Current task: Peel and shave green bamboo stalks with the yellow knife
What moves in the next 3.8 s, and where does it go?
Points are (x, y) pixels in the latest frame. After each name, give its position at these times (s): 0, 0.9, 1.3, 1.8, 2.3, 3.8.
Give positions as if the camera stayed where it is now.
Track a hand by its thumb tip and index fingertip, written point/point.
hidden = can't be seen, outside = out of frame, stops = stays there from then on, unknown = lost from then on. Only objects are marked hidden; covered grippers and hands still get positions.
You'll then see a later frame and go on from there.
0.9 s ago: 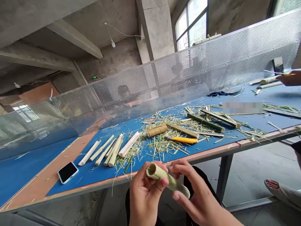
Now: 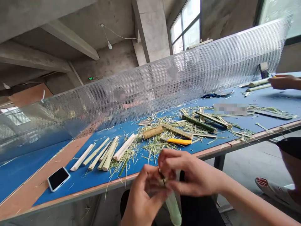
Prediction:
pale green bamboo tube: (171, 201) (153, 140) (152, 140) (155, 140) (157, 140) (152, 142)
yellow utility knife: (179, 141) (179, 141) (179, 141) (179, 141) (179, 141) (175, 131)
left hand: (170, 184)/(161, 177) (153, 130)/(149, 125) (152, 130)/(148, 126) (154, 131)/(156, 128) (157, 137)/(160, 138) (151, 131)/(144, 124)
right hand: (166, 182)/(166, 183) (152, 128)/(148, 125) (151, 128)/(147, 124) (155, 128)/(151, 127) (157, 129)/(155, 127) (176, 135)/(175, 130)

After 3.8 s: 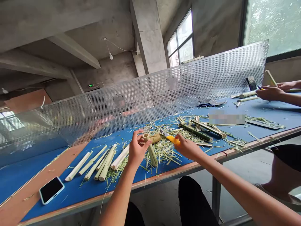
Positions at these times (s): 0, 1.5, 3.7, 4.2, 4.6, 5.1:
pale green bamboo tube: (151, 151) (144, 152) (142, 153) (144, 154) stops
yellow utility knife: (174, 141) (156, 139) (151, 140) (156, 151) (156, 153) (155, 153)
left hand: (151, 140)/(144, 133) (142, 139)/(141, 138) (138, 135)/(138, 136) (140, 137)/(141, 137) stops
right hand: (175, 145)/(174, 140) (156, 141)/(150, 137) (151, 142)/(149, 142) (147, 140)/(148, 147) (146, 138)/(150, 149) (147, 140)/(149, 152)

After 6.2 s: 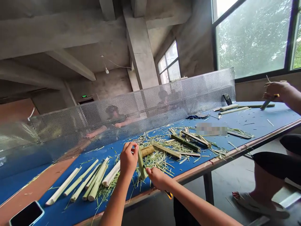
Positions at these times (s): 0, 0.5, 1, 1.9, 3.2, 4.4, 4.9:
pale green bamboo tube: (141, 163) (136, 164) (131, 165) (135, 160) (137, 175) (146, 166) (149, 167)
yellow utility knife: (156, 178) (161, 183) (162, 153) hidden (166, 158) stops
left hand: (136, 145)/(138, 147) (131, 147)/(125, 145) (124, 149)/(121, 147) (134, 172)/(135, 173) (134, 186)/(133, 177) (136, 184)/(138, 181) (144, 183)/(146, 182)

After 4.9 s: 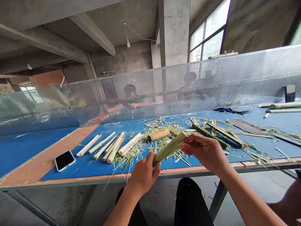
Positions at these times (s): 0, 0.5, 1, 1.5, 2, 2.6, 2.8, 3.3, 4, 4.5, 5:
pale green bamboo tube: (168, 149) (161, 144) (150, 139) (147, 141) (105, 135) (152, 141) (152, 141) (154, 148) (158, 151) (152, 144) (147, 141)
thin bamboo strip: hidden (172, 156) (157, 165) (160, 166) (162, 186) hidden hidden hidden hidden hidden hidden
thin bamboo strip: hidden hidden hidden hidden hidden hidden hidden hidden hidden (166, 159) (157, 161)
left hand: (161, 162)/(162, 161) (154, 159)/(155, 157) (148, 150)/(154, 154) (150, 152)/(152, 154) (106, 133)/(112, 138) (152, 154)/(149, 155) (150, 155)/(149, 153) (152, 160)/(152, 158) (152, 163)/(152, 160) (150, 161)/(150, 158) (149, 150)/(152, 156)
right hand: (181, 144)/(182, 147) (185, 157)/(184, 162) (170, 185)/(165, 183) (162, 168)/(169, 185) (173, 195)/(177, 208) (159, 131)/(155, 122) (162, 132)/(161, 124) (166, 141)/(168, 138) (168, 146)/(173, 143) (176, 159)/(183, 166) (165, 175)/(162, 183)

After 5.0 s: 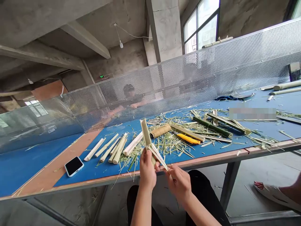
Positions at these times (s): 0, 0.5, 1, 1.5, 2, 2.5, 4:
pale green bamboo tube: (147, 139) (153, 142) (149, 144) (154, 138) (140, 131) (130, 130) (143, 133)
thin bamboo strip: (159, 158) (160, 156) (158, 159) (159, 152) (167, 136) (174, 124) hidden
left hand: (150, 148)/(153, 153) (156, 155)/(154, 154) (153, 156)/(155, 154) (156, 148)/(155, 154) (141, 131)/(145, 135) (131, 129)/(132, 135) (148, 138)/(147, 139)
right hand: (168, 171)/(166, 178) (165, 159)/(167, 160) (163, 165)/(163, 171) (165, 154)/(161, 151) (149, 137)/(148, 135) (183, 130)/(176, 130) (185, 131)/(187, 129)

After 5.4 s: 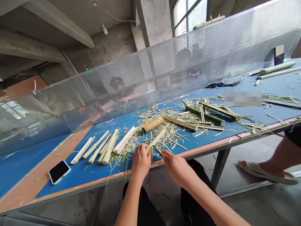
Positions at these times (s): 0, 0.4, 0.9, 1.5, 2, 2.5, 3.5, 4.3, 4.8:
yellow utility knife: (166, 160) (164, 157) (166, 157) (164, 157) (163, 157) (165, 153) (162, 156) (162, 155) (164, 157)

